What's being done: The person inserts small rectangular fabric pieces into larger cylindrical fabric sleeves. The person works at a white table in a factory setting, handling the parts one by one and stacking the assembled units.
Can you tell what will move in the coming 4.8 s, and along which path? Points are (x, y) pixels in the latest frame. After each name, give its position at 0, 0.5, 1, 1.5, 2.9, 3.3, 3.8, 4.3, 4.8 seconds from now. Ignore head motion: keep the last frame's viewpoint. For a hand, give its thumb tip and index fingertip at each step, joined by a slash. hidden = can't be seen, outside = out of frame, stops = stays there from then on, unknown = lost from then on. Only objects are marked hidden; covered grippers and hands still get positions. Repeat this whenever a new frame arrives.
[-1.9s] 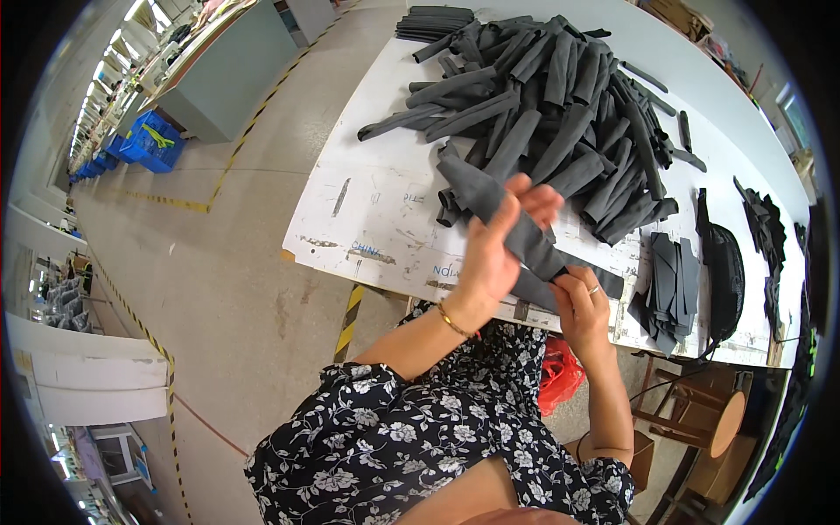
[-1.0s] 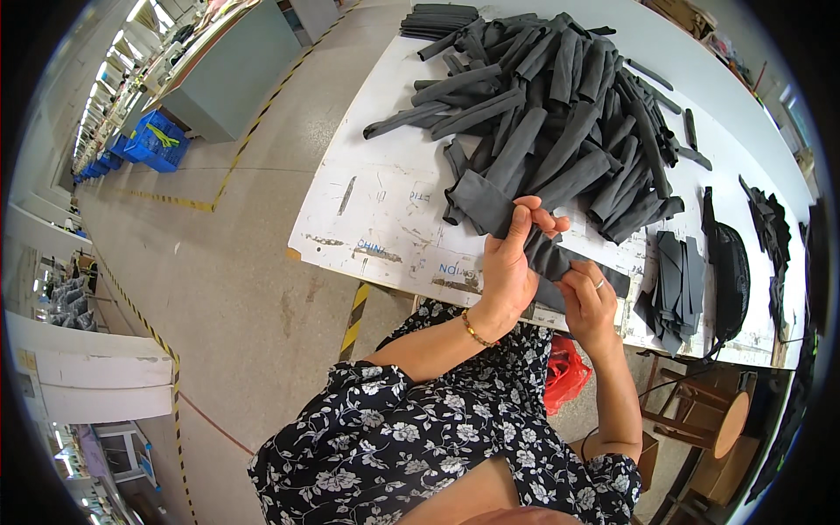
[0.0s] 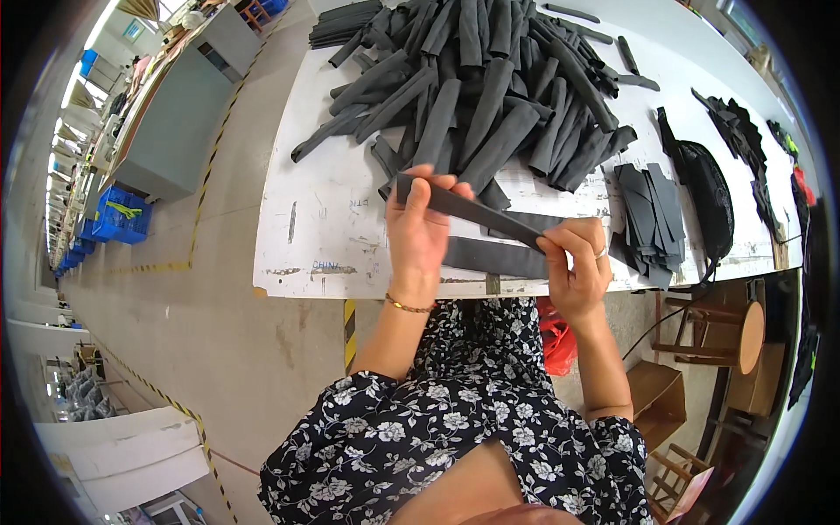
gray fabric sleeve: (475, 213) (551, 235) (540, 230) (532, 232) stops
gray fabric sleeve: (499, 147) (499, 147) (493, 150) (459, 151) (447, 167) (460, 177) (452, 168) (457, 173) (431, 183)
small dark rectangular fabric piece: hidden hidden hidden (630, 185) (547, 224) (538, 209) (536, 203) (536, 202) (531, 225)
left hand: (416, 186)/(431, 173) (438, 154)/(442, 150) (486, 158)/(472, 150) (439, 142)/(452, 135) (455, 158)/(464, 156) (474, 168)/(480, 166) (468, 160)/(468, 156) (475, 166)/(477, 161) (502, 181)/(513, 160)
right hand: (541, 237)/(550, 235) (603, 218)/(603, 222) (587, 222)/(594, 216) (619, 212)/(627, 197) (565, 247)/(565, 210) (564, 231)/(558, 205) (564, 222)/(560, 200) (569, 226)/(560, 201) (525, 234)/(536, 197)

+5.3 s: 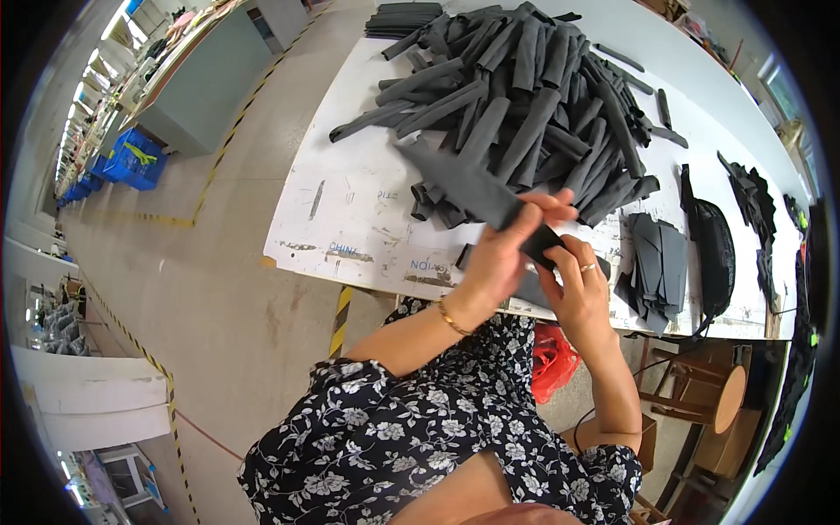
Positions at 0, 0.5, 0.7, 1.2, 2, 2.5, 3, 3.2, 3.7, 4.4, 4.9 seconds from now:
gray fabric sleeve: (479, 197) (485, 210) (484, 217) (481, 219) (503, 234) (485, 226) (494, 228) (535, 229) (559, 257) (556, 254) (517, 250)
left hand: (531, 209)/(552, 202) (509, 206)/(533, 197) (513, 218)/(538, 208) (508, 212)/(540, 197) (454, 213)/(460, 203) (486, 205)/(510, 201) (492, 204)/(519, 202) (499, 194)/(510, 186) (524, 231)/(527, 218) (500, 227)/(504, 218) (475, 263)/(479, 224)
right hand: (543, 270)/(552, 250) (550, 269)/(555, 260) (547, 271)/(552, 262) (533, 257)/(545, 253) (561, 256)/(569, 251) (541, 237)/(538, 239) (552, 238)/(550, 241) (591, 232)/(584, 236) (603, 253)/(607, 254) (581, 279)/(584, 245) (549, 272)/(546, 237)

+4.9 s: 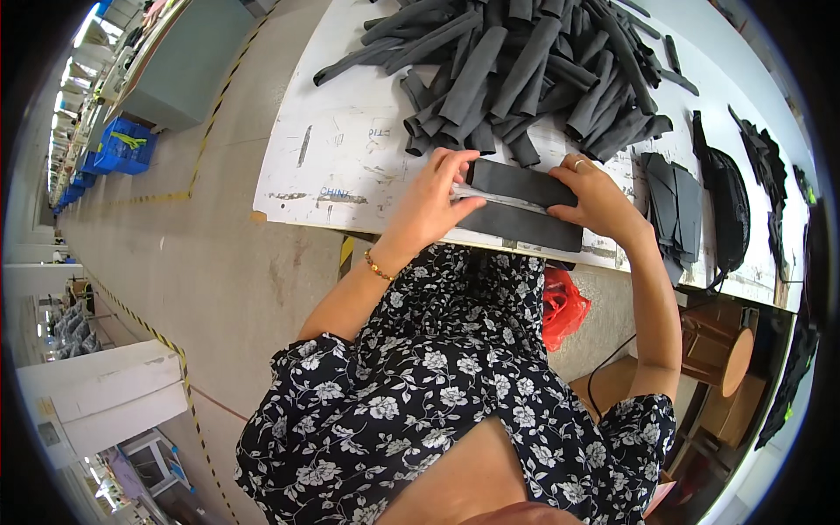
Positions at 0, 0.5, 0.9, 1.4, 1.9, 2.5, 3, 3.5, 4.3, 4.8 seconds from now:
gray fabric sleeve: (472, 75) (472, 75) (472, 75) (427, 65) (448, 76) (444, 93) (468, 101) (480, 106) (416, 87) (435, 105)
small dark rectangular fabric piece: hidden hidden hidden (680, 188) (659, 155) (534, 148) (544, 135) (544, 138) (529, 152) hidden
left hand: (477, 199)/(479, 157) (481, 190)/(494, 159) (460, 73)/(434, 71) (412, 64)/(421, 71) (441, 75)/(464, 74) (459, 80)/(465, 83) (484, 93)/(494, 93) (489, 92)/(503, 89) (509, 100)/(532, 85) (525, 127)/(549, 115)
right hand: (558, 210)/(554, 172) (551, 205)/(553, 173) (652, 179)/(656, 178) (674, 204)/(676, 206) (673, 166)/(689, 153) (550, 175)/(549, 137) (568, 158)/(555, 127) (580, 166)/(562, 128) (531, 169)/(547, 127) (531, 174)/(536, 160)

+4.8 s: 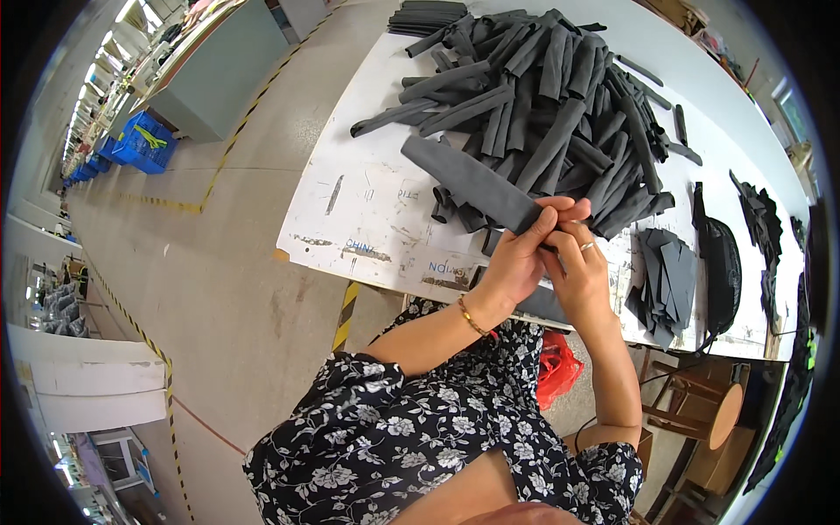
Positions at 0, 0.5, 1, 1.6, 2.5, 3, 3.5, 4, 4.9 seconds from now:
gray fabric sleeve: (475, 185) (479, 213) (489, 208) (532, 236) (540, 262) stops
gray fabric sleeve: (551, 144) (551, 144) (551, 144) (551, 144) (551, 144) (551, 144) (539, 131) (501, 147) (485, 178)
small dark rectangular fabric piece: hidden hidden hidden hidden hidden (676, 267) (678, 265) (680, 252) (570, 219)
left hand: (547, 212)/(569, 201) (521, 215)/(545, 202) (522, 207)/(548, 192) (477, 215)/(486, 202) (446, 161)/(447, 158) (495, 136)/(484, 134) (521, 131)/(512, 134) (494, 151)/(503, 147) (481, 164)/(497, 159)
right hand: (546, 251)/(552, 241) (554, 261)/(560, 260) (536, 256)/(551, 250) (575, 260)/(587, 259) (590, 261)/(588, 265) (684, 265)/(695, 263) (659, 283)/(660, 280) (688, 257)/(695, 237) (593, 242)/(593, 216)

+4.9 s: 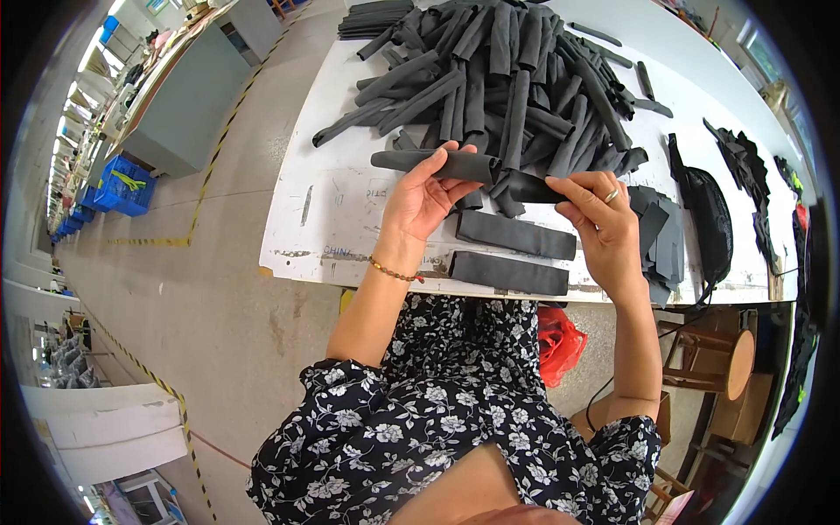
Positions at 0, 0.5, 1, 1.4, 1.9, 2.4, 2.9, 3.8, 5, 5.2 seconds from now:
gray fabric sleeve: (437, 164) (454, 174) (445, 169) (441, 177) (446, 177) (453, 190) (454, 191) (486, 213) (516, 237) (516, 237)
gray fabric sleeve: hidden hidden hidden (465, 152) (465, 152) (465, 152) (465, 152) (465, 152) (457, 159) (441, 167)
small dark rectangular fabric piece: (533, 189) (529, 193) (546, 206) (524, 234) hidden hidden hidden hidden hidden hidden
small dark rectangular fabric piece: hidden (641, 238) (641, 238) (641, 238) (641, 238) (641, 238) (641, 238) (641, 238) (641, 241) (642, 221)
left hand: (437, 151)/(453, 144) (455, 163)/(475, 155) (470, 167)/(481, 135) (513, 189)/(537, 186) (489, 173)/(510, 159) (481, 183)/(507, 174) (487, 186)/(512, 175) (427, 187)/(442, 173) (466, 161)/(447, 153) (452, 143)/(439, 148)
right hand: (561, 208)/(556, 181) (565, 206)/(555, 186) (536, 222)/(549, 177) (519, 239)/(530, 217) (521, 242)/(530, 226) (530, 239)/(536, 233) (527, 240)/(533, 231) (547, 238)/(558, 238) (654, 220)/(675, 233) (625, 223)/(651, 229)

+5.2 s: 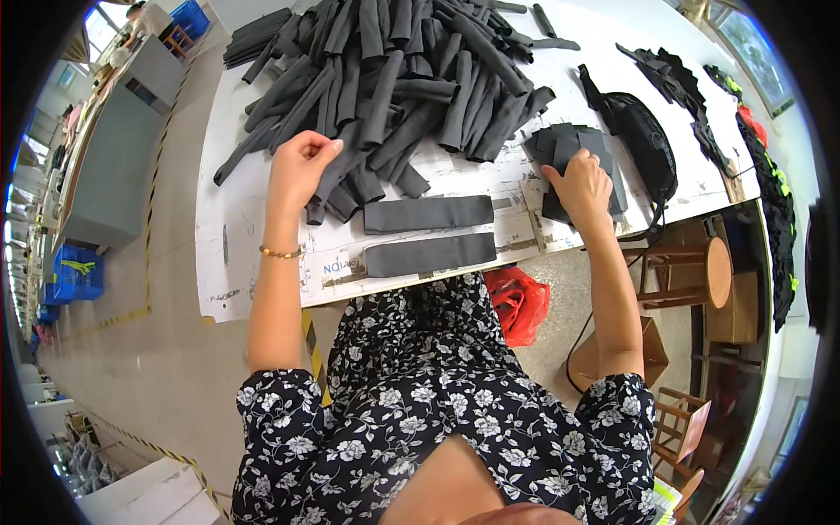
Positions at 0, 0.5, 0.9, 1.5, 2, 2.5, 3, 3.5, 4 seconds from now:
gray fabric sleeve: (337, 168) (360, 153) (354, 161) (338, 164) (328, 169) (323, 189) (335, 186) (335, 192) (323, 193)
small dark rectangular fabric piece: (564, 160) (504, 152) (386, 180) (395, 177) (391, 173) (396, 205) hidden hidden hidden
left hand: (340, 142)/(331, 150) (364, 175)/(370, 148) (358, 178)/(363, 157) (338, 159)/(345, 145) (366, 174)/(336, 142) (373, 169)/(399, 155) (349, 157)/(374, 129) (347, 173)/(371, 144) (328, 172)/(363, 131)
right hand: (548, 167)/(579, 165) (525, 152)/(520, 132) (426, 204)/(426, 175) (450, 186)/(429, 163) (425, 193)/(414, 153) (423, 216)/(412, 192) (431, 198)/(423, 190) (425, 210)/(421, 208) (442, 193)/(446, 159)

